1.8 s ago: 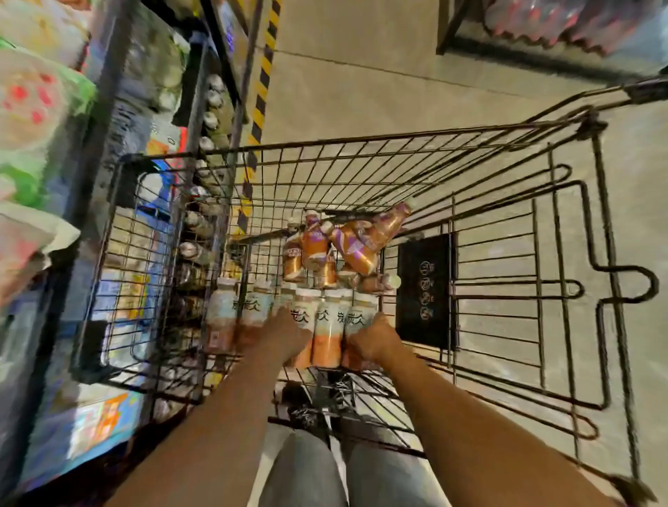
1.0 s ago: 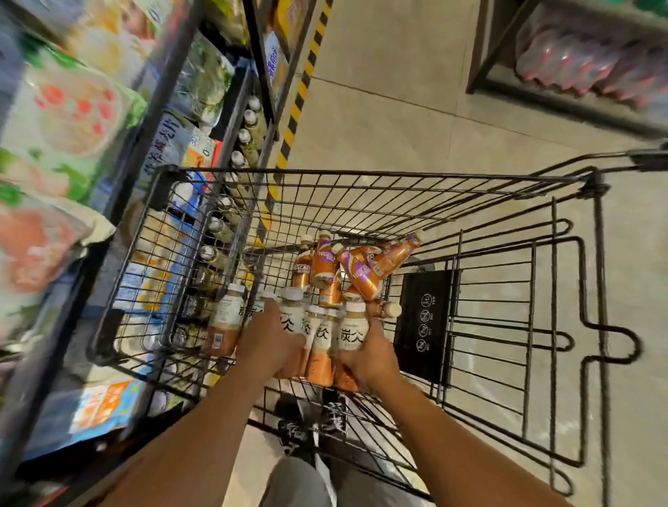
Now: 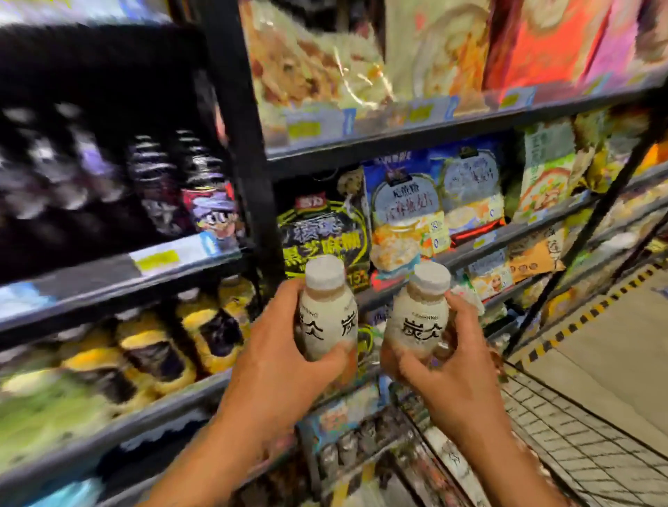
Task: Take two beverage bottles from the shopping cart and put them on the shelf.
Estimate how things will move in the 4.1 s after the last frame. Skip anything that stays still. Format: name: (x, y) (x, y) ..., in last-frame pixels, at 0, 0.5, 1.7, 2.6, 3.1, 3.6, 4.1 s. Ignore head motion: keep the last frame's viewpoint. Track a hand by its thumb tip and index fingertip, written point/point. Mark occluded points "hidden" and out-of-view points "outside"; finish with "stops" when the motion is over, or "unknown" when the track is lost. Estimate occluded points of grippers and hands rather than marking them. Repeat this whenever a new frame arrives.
white and orange latte bottle: (328, 324) outside outside outside outside outside outside
white and orange latte bottle: (417, 322) (21, 337) outside outside outside stops
left hand: (352, 351)/(330, 297) outside outside outside outside outside outside
right hand: (392, 353)/(426, 298) (11, 395)/(13, 295) outside outside outside outside outside

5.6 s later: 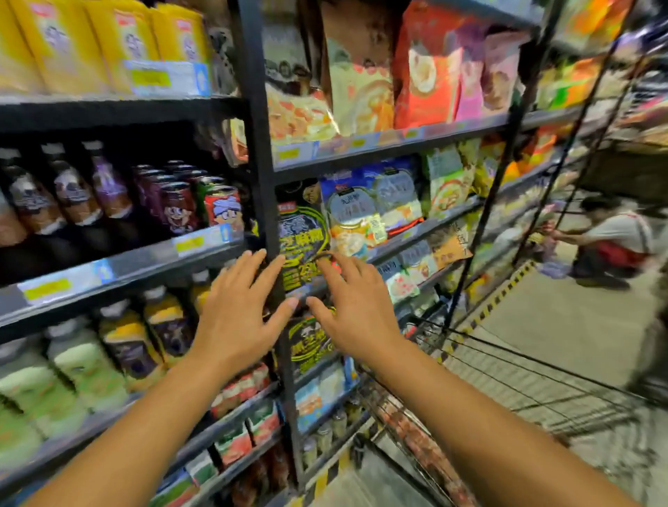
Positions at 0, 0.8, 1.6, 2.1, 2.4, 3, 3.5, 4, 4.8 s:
white and orange latte bottle: hidden hidden (419, 406) (412, 417) (413, 417) (433, 338) (431, 260) (358, 211) outside
white and orange latte bottle: hidden (472, 398) (450, 456) (446, 466) (451, 463) (469, 367) (478, 268) (422, 219) (109, 252)
left hand: (294, 295)/(281, 257) (469, 347)/(458, 336) (426, 414)/(412, 403) (416, 425)/(409, 414) (419, 422)/(409, 410) (441, 351)/(431, 331) (443, 271)/(422, 246) (377, 228)/(346, 193) outside
right hand: (310, 295)/(323, 259) (512, 373)/(526, 369) (455, 445)/(463, 458) (445, 449)/(462, 460) (447, 442)/(465, 456) (460, 367)/(476, 362) (466, 285)/(484, 263) (407, 238)/(426, 200) (81, 262)/(86, 226)

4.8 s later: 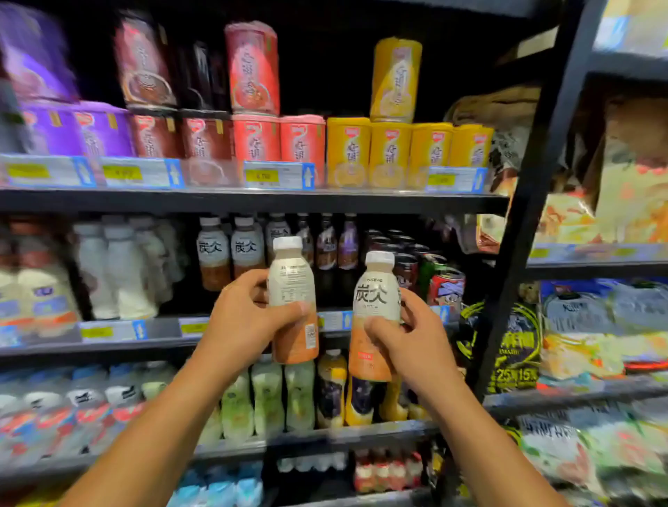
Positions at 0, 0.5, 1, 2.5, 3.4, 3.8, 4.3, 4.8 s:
white and orange latte bottle: (292, 300) (223, 271) (212, 279) (212, 279) (212, 269) (212, 269) stops
white and orange latte bottle: (375, 316) (282, 269) (263, 277) (256, 276) (243, 267) stops
left hand: (311, 310)/(288, 282) (217, 264)/(213, 264) (211, 286)/(196, 263) (216, 279)/(189, 287) (202, 270)/(194, 252) (205, 270)/(195, 253) (208, 275)/(196, 253) (203, 262)/(186, 268)
right hand: (365, 323)/(374, 293) (275, 260)/(291, 268) (248, 286)/(271, 286) (243, 287)/(265, 284) (246, 288)/(254, 245) (251, 288)/(258, 254) (251, 287)/(257, 258) (240, 266)/(259, 263)

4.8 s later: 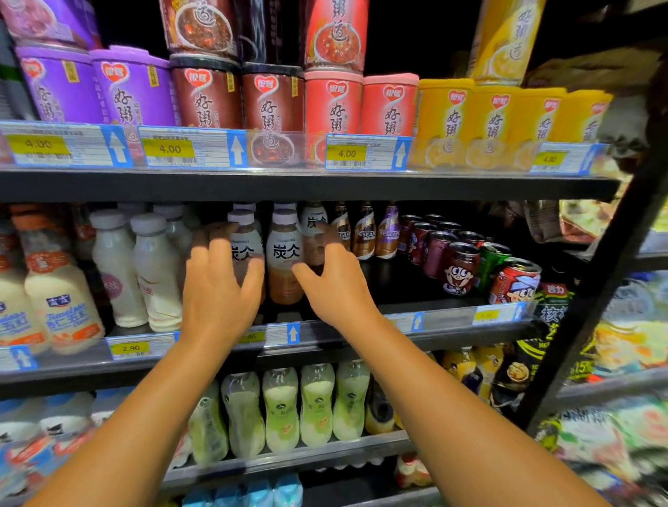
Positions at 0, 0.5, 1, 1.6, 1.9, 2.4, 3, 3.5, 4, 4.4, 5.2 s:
white and orange latte bottle: hidden hidden hidden hidden outside outside outside outside outside outside (554, 362)
left hand: (252, 259)/(231, 266) (559, 377)/(527, 329) outside outside outside outside outside outside outside outside (594, 387)/(566, 343)
right hand: (296, 262)/(314, 257) (587, 392)/(596, 347) outside outside outside outside outside outside outside outside (665, 421)/outside

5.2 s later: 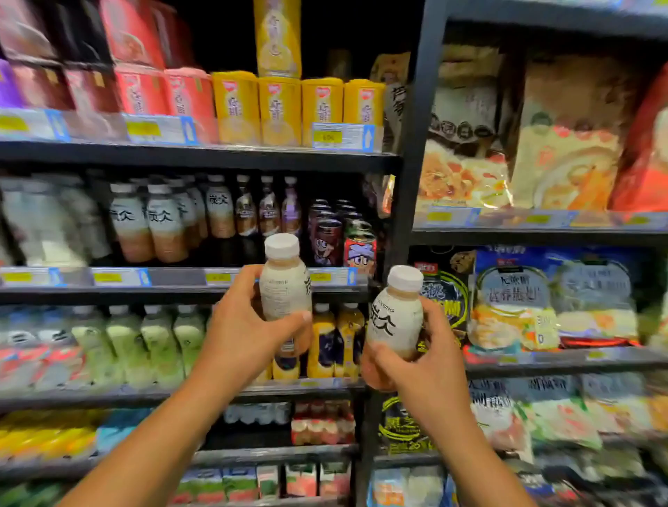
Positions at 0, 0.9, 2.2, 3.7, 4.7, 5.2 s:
white and orange latte bottle: (286, 296) (69, 216) (94, 228) (83, 225) hidden hidden
white and orange latte bottle: (392, 327) (115, 218) (124, 226) (112, 224) hidden hidden
left hand: (309, 316)/(284, 278) (91, 226)/(69, 216) (117, 241)/(86, 231) (106, 240)/(85, 229) (504, 455)/(500, 410) outside
right hand: (377, 351)/(397, 309) (126, 232)/(147, 216) (131, 246)/(159, 233) (138, 244)/(154, 236) outside outside

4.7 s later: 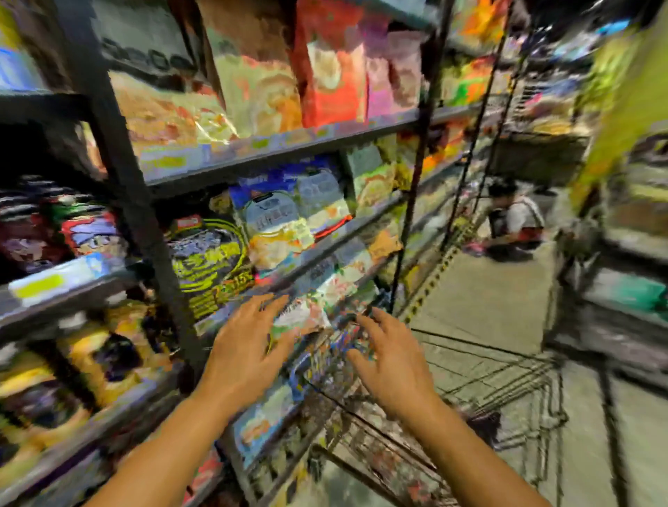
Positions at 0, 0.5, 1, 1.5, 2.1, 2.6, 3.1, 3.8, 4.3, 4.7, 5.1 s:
white and orange latte bottle: hidden (371, 426) (371, 426) (371, 426) (371, 429) (370, 380) (366, 317) (219, 256) outside outside outside
brown and purple Nescafe bottle: hidden (433, 415) (433, 415) (433, 415) (428, 410) (423, 385) (409, 319) (302, 235) (38, 274) outside outside
left hand: (297, 327)/(287, 302) (422, 324)/(411, 309) (396, 351)/(382, 360) (374, 415)/(364, 409) (377, 438)/(365, 424) (376, 392)/(368, 378) (375, 334)/(366, 306) (242, 281)/(207, 241) outside outside outside
right hand: (348, 349)/(357, 318) (467, 360)/(481, 344) (434, 400)/(445, 396) (419, 422)/(426, 413) (424, 414)/(434, 406) (412, 385)/(423, 382) (402, 326)/(412, 311) (295, 259)/(308, 230) (17, 323)/(23, 263) outside outside

